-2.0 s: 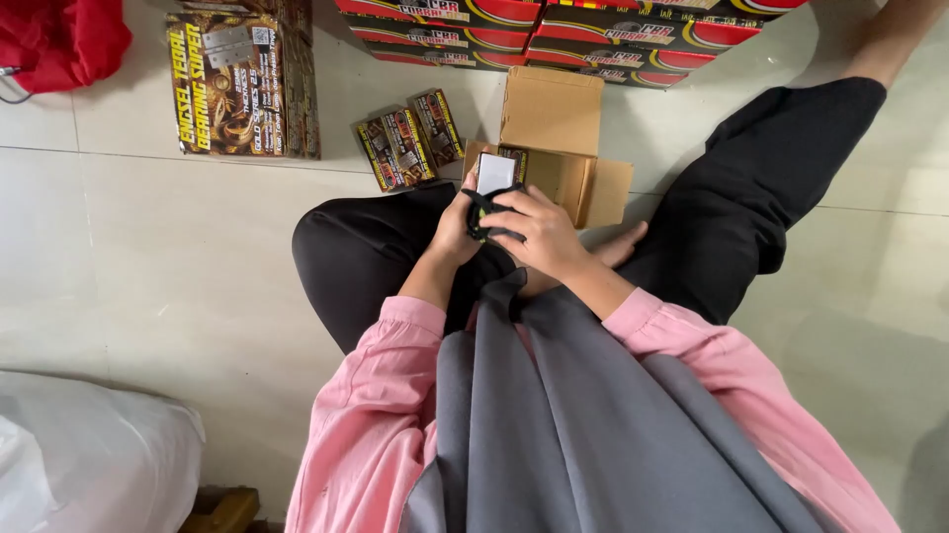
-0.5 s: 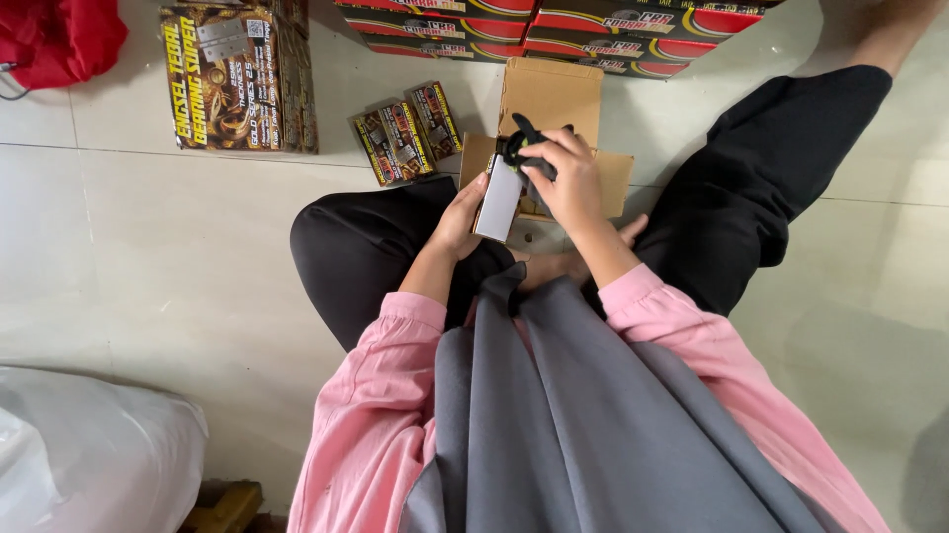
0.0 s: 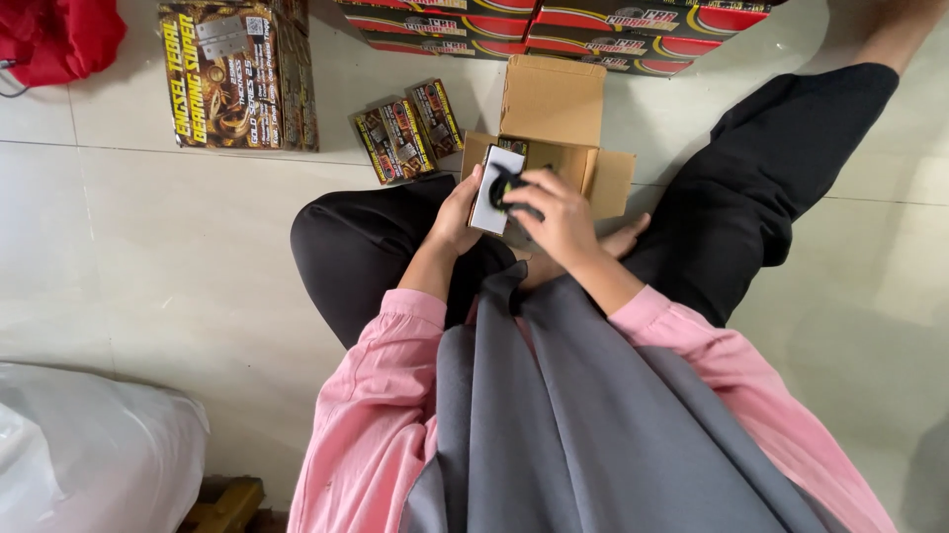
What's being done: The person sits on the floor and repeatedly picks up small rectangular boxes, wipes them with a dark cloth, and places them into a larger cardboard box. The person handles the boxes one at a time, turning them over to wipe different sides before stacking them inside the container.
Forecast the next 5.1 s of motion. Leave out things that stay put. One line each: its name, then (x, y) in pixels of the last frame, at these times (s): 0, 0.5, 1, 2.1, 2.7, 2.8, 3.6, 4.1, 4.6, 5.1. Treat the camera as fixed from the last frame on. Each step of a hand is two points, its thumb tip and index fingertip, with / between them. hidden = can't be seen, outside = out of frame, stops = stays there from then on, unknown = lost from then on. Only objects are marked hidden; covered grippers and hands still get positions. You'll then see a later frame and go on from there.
dark cloth: (512, 195) (498, 209) (592, 239) (560, 226) (556, 226) (556, 223) (566, 232) (565, 250) (558, 226) (537, 203)
small printed hinge box: (497, 190) (502, 194) (516, 198) (545, 167) (542, 170) (543, 169) (536, 179) stops
small printed hinge box: (405, 138) (405, 138) (405, 138) (405, 138) (405, 138) (405, 138) (405, 138) (402, 126) (434, 154) (499, 208)
left hand: (480, 169)/(500, 171) (483, 171)/(501, 183) (509, 194)/(515, 164) (497, 200)/(520, 168) (515, 218)/(490, 142) (516, 218)/(490, 142) (415, 149)/(366, 134) (435, 146)/(376, 129) (452, 160)/(441, 144) (498, 175)/(501, 173)
right hand: (517, 206)/(506, 198) (503, 222)/(493, 215) (595, 175)/(555, 197) (551, 195)/(563, 174) (550, 190)/(558, 171) (549, 186)/(557, 168) (544, 207)/(560, 178) (545, 219)/(547, 201) (567, 184)/(541, 196) (526, 218)/(540, 170)

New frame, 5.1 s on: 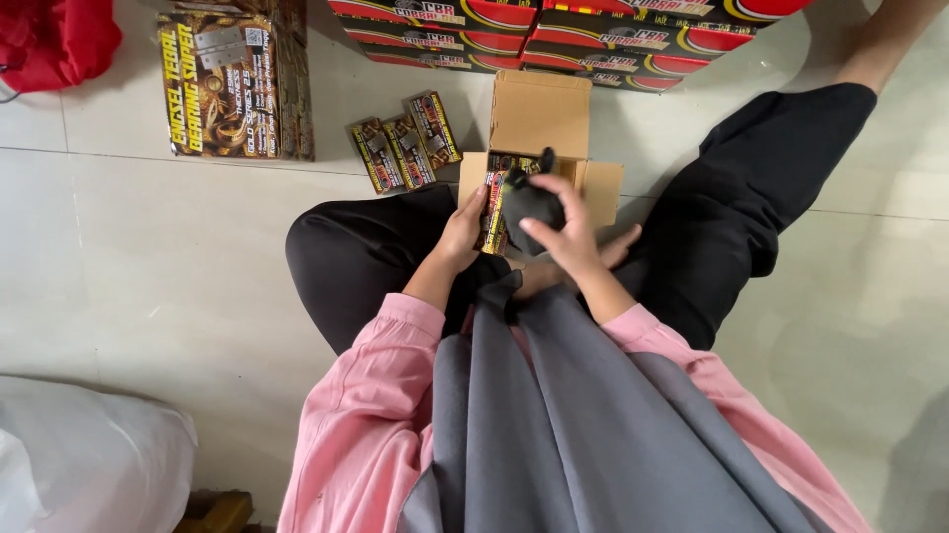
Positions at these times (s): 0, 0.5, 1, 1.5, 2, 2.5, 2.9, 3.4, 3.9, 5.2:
dark cloth: (531, 207) (506, 178) (532, 168) (519, 177) (530, 178) (558, 211) (506, 248) (540, 227) (479, 238) (488, 208)
small printed hinge box: (494, 212) (490, 223) (498, 215) (495, 222) (499, 219) (516, 212) (492, 162) (487, 195) (454, 183) (475, 174)
left hand: (492, 180)/(495, 178) (483, 193)/(496, 196) (497, 186)/(511, 205) (495, 186)/(507, 205) (499, 184)/(510, 202) (523, 226)/(514, 171) (489, 187)/(470, 163) (484, 195)/(468, 182) (440, 167)/(448, 160) (464, 164)/(467, 163)
right hand: (520, 222)/(534, 176) (510, 193)/(498, 178) (535, 176)/(531, 155) (529, 187)/(516, 174) (540, 187)/(527, 174) (546, 195)/(553, 171) (502, 247)/(504, 215) (532, 227)/(547, 202) (477, 241)/(473, 234) (486, 213)/(484, 197)

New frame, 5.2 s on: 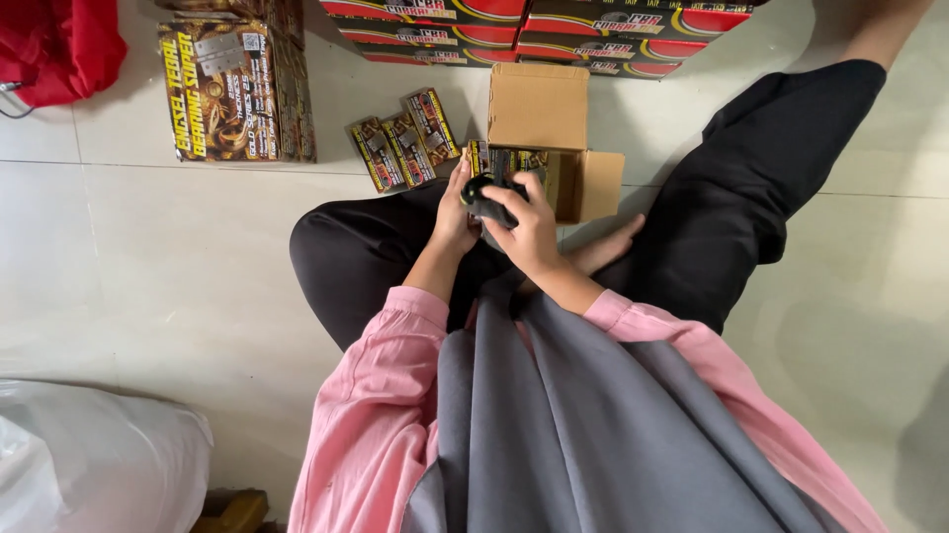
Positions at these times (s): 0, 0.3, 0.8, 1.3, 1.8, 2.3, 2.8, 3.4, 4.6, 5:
dark cloth: (488, 201) (524, 161) (507, 196) (501, 216) (551, 204) (556, 199) (546, 192) (573, 178) (506, 224) (533, 176)
small printed hinge box: (476, 169) (499, 204) (493, 196) (491, 193) (509, 225) (513, 228) (506, 231) (512, 201) (502, 186) (502, 196)
left hand: (464, 159)/(468, 158) (496, 174)/(497, 151) (489, 175)/(496, 155) (486, 174)/(491, 164) (522, 214)/(527, 194) (522, 214)/(535, 206) (519, 219)/(531, 213) (516, 200)/(515, 161) (485, 164)/(497, 154) (492, 172)/(500, 162)
right hand: (486, 207)/(484, 191) (521, 165)/(521, 146) (507, 205)/(501, 191) (500, 224)/(494, 206) (537, 187)/(532, 162) (540, 184)/(545, 162) (534, 192)/(532, 165) (575, 158)/(574, 145) (498, 235)/(501, 220) (522, 184)/(528, 172)

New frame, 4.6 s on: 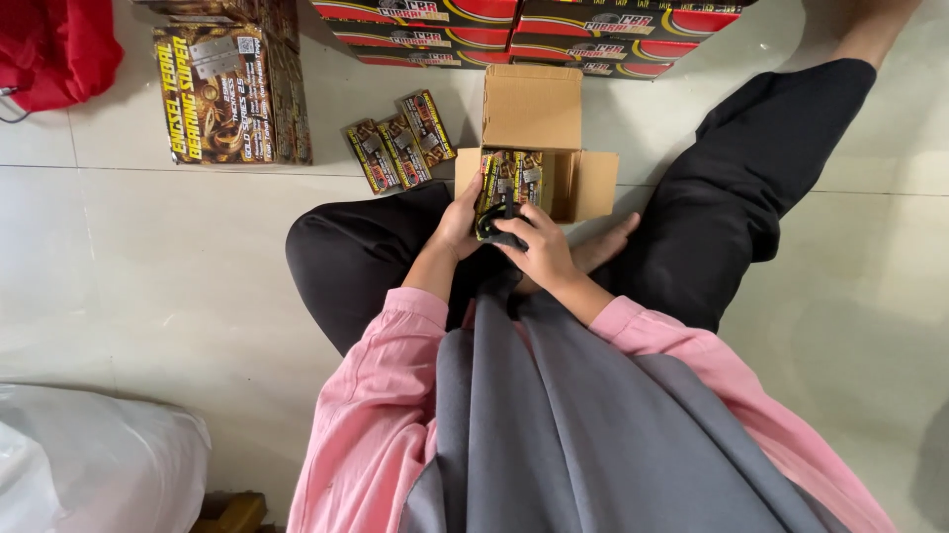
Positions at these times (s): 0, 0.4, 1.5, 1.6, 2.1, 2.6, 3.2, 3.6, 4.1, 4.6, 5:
dark cloth: (501, 227) (527, 179) (532, 171) (519, 204) (524, 169) (522, 190) (505, 211) (509, 208) (548, 195) (492, 239) (516, 180)
left hand: (480, 168)/(492, 158) (487, 175)/(494, 166) (484, 169)/(505, 172) (480, 168)/(501, 171) (491, 174)/(502, 168) (489, 168)/(503, 156) (484, 176)/(487, 140) (480, 173)/(485, 162) (506, 199)/(504, 173) (482, 173)/(492, 145) (484, 171)/(496, 151)
right hand: (493, 238)/(496, 223) (517, 187)/(522, 175) (525, 178)/(529, 163) (512, 205)/(513, 194) (517, 170)/(524, 154) (512, 180)/(521, 163) (502, 220)/(497, 201) (504, 215)/(498, 202) (535, 190)/(535, 167) (502, 252)/(494, 238) (520, 190)/(515, 178)

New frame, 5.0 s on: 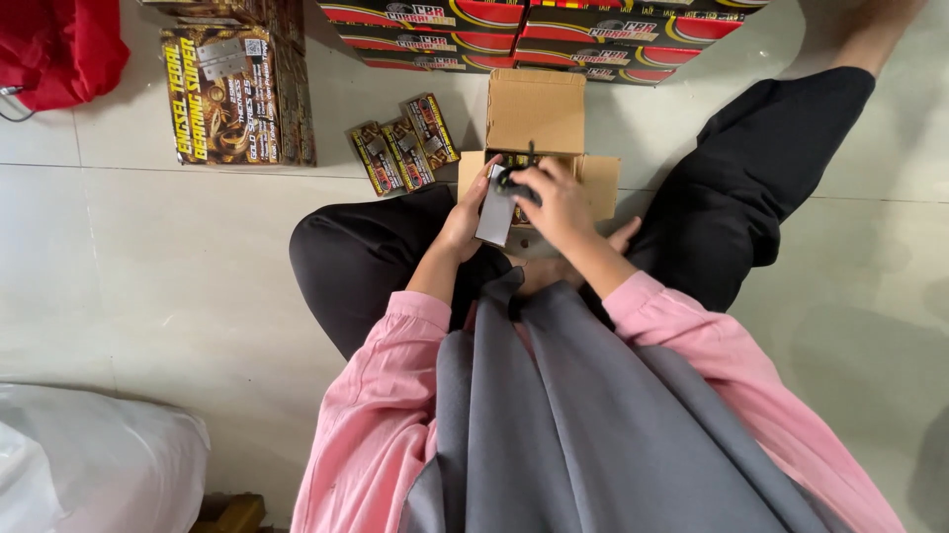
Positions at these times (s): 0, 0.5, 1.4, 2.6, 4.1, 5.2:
dark cloth: (517, 184) (517, 167) (491, 266) (572, 246) (568, 250) (563, 266)
small printed hinge box: (497, 207) (501, 201) (488, 186) (582, 178) (578, 177) (571, 181)
left hand: (485, 174)/(497, 154) (489, 175)/(498, 161) (472, 167)/(491, 171) (535, 214)/(541, 176) (555, 212)/(544, 200) (546, 216)/(549, 173)
right hand: (520, 193)/(516, 181) (513, 167)/(515, 151) (492, 278)/(486, 260) (559, 204)/(567, 207) (572, 209)/(585, 208) (556, 230)/(568, 179)

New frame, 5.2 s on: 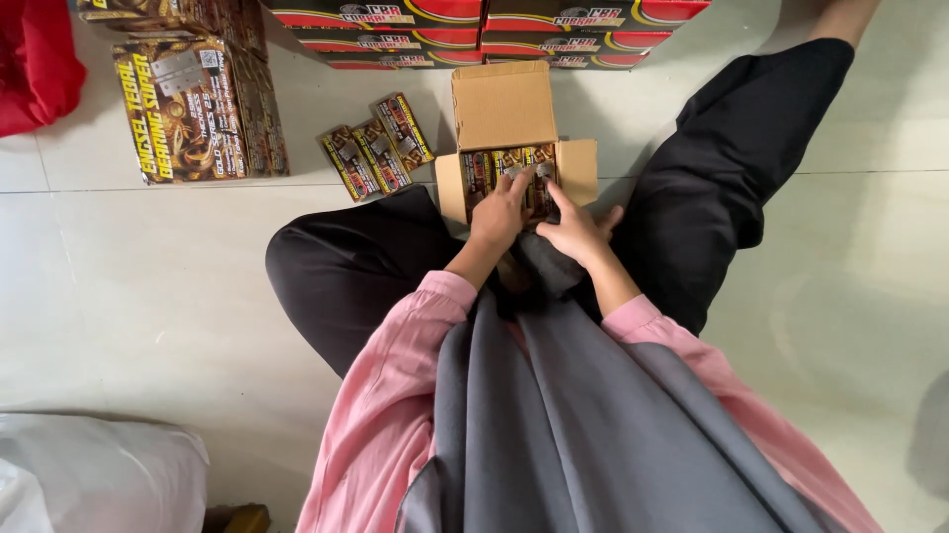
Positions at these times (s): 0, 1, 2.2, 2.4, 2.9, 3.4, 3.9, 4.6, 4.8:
dark cloth: (546, 261) (536, 246) (514, 209) (525, 200) (481, 222) (483, 192) (489, 175) (493, 178) (480, 238)
small printed hinge box: (541, 178) (516, 180) stops
small printed hinge box: (350, 163) (342, 158) (392, 194) (450, 204) (479, 194) (475, 222) (480, 209) (483, 206) (483, 192)
left hand: (528, 209)/(528, 165) (391, 192)/(340, 123) (380, 164)/(387, 152) (432, 168)/(457, 176) (473, 182)/(492, 190) (468, 185)/(489, 192) (473, 177)/(490, 181) (473, 175)/(495, 184) (465, 182)/(487, 190)
right hand: (536, 225)/(546, 171) (506, 201)/(500, 199) (524, 205)/(520, 181) (532, 197)/(539, 170) (489, 241)/(466, 227) (493, 208)/(477, 203) (500, 182)/(486, 167) (508, 190)/(491, 171) (494, 252)/(470, 234)

